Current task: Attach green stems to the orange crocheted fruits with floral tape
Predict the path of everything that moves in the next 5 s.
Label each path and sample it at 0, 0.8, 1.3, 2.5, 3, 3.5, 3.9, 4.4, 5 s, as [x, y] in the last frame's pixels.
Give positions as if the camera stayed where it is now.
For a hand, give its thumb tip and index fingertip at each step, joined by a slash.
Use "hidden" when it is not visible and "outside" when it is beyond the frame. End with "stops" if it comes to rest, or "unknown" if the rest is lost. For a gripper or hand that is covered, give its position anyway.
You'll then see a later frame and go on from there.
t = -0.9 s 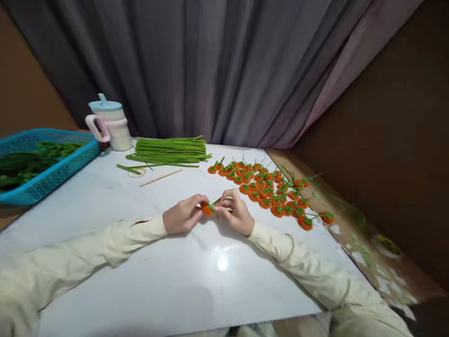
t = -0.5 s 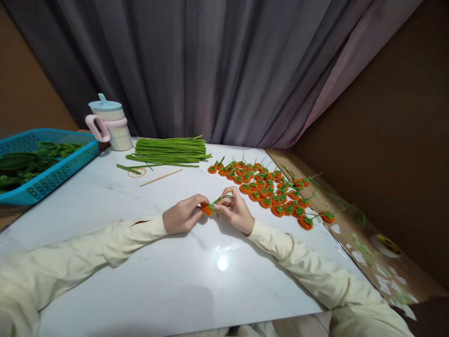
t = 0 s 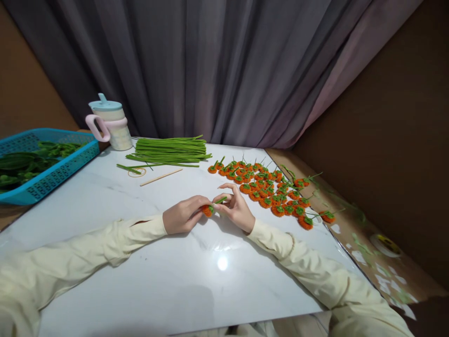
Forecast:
right hand: [213, 206]/[221, 190] [214, 205]/[216, 193] [215, 204]/[217, 196] [214, 207]/[215, 200] [213, 207]/[216, 204] [214, 208]/[215, 205] [213, 208]/[214, 204] [214, 207]/[213, 202] [217, 206]/[214, 207]

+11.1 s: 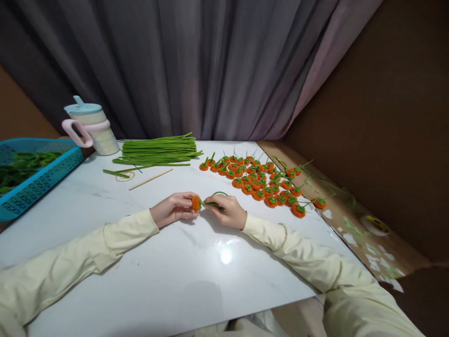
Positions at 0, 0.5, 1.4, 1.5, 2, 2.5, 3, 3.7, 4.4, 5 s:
right hand: [207, 206]/[203, 207] [203, 203]/[205, 201] [203, 202]/[205, 202] [203, 203]/[205, 203] [203, 204]/[204, 204] [205, 204]/[207, 197] [205, 202]/[208, 189] [204, 205]/[208, 202] stops

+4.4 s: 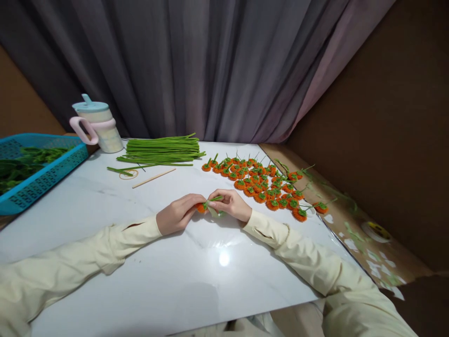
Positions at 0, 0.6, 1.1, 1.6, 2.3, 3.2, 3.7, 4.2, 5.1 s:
right hand: [209, 204]/[209, 204] [207, 203]/[208, 204] [208, 203]/[209, 204] [207, 204]/[209, 200] [208, 204]/[209, 197] [207, 206]/[208, 204] [207, 208]/[207, 208] [213, 209]/[206, 209] [213, 210]/[206, 213]

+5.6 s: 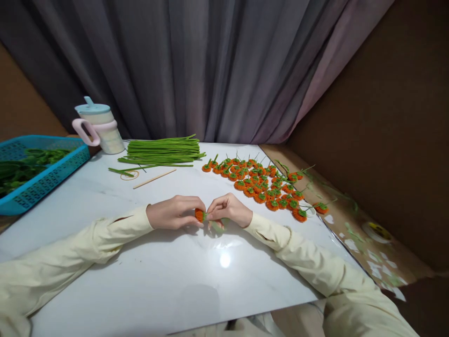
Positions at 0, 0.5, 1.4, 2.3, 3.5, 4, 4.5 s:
thin roll of green floral tape: [218, 217] [216, 214] [218, 208] [221, 205] [215, 209] stops
left hand: [202, 223]/[206, 218] [203, 213]/[204, 214] [202, 218]/[199, 216] [202, 216]/[198, 217] [203, 210]/[200, 209] stops
right hand: [206, 218]/[208, 218] [207, 213]/[206, 213] [203, 216]/[205, 219] [208, 219]/[203, 217] [206, 209]/[206, 206] [212, 211]/[206, 212] [210, 210]/[207, 210]

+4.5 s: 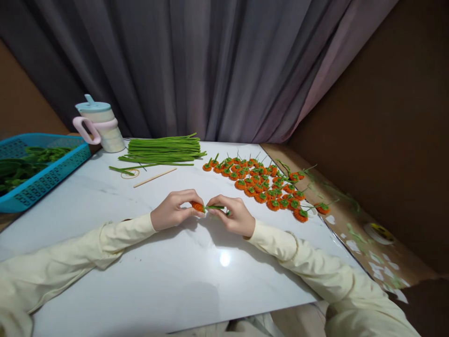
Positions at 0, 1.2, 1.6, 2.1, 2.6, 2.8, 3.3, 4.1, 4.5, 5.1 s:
orange crocheted fruit with green stem: [199, 208] [198, 206] [199, 209] [199, 214] [198, 215] [197, 217] [197, 215] [195, 215] [194, 227] [193, 223]
left hand: [204, 212]/[203, 211] [204, 210]/[203, 211] [205, 214]/[204, 212] [205, 218]/[202, 215] [204, 217]/[201, 217] [204, 213]/[200, 216] [205, 210]/[200, 217] [204, 221]/[202, 223] [200, 222]/[199, 225] [201, 218]/[197, 221]
right hand: [210, 209]/[207, 209] [205, 208]/[207, 209] [204, 215]/[209, 213] [207, 217]/[206, 220] [213, 215]/[206, 218] [209, 218]/[205, 216] [210, 221]/[203, 218] [204, 221]/[204, 224] stops

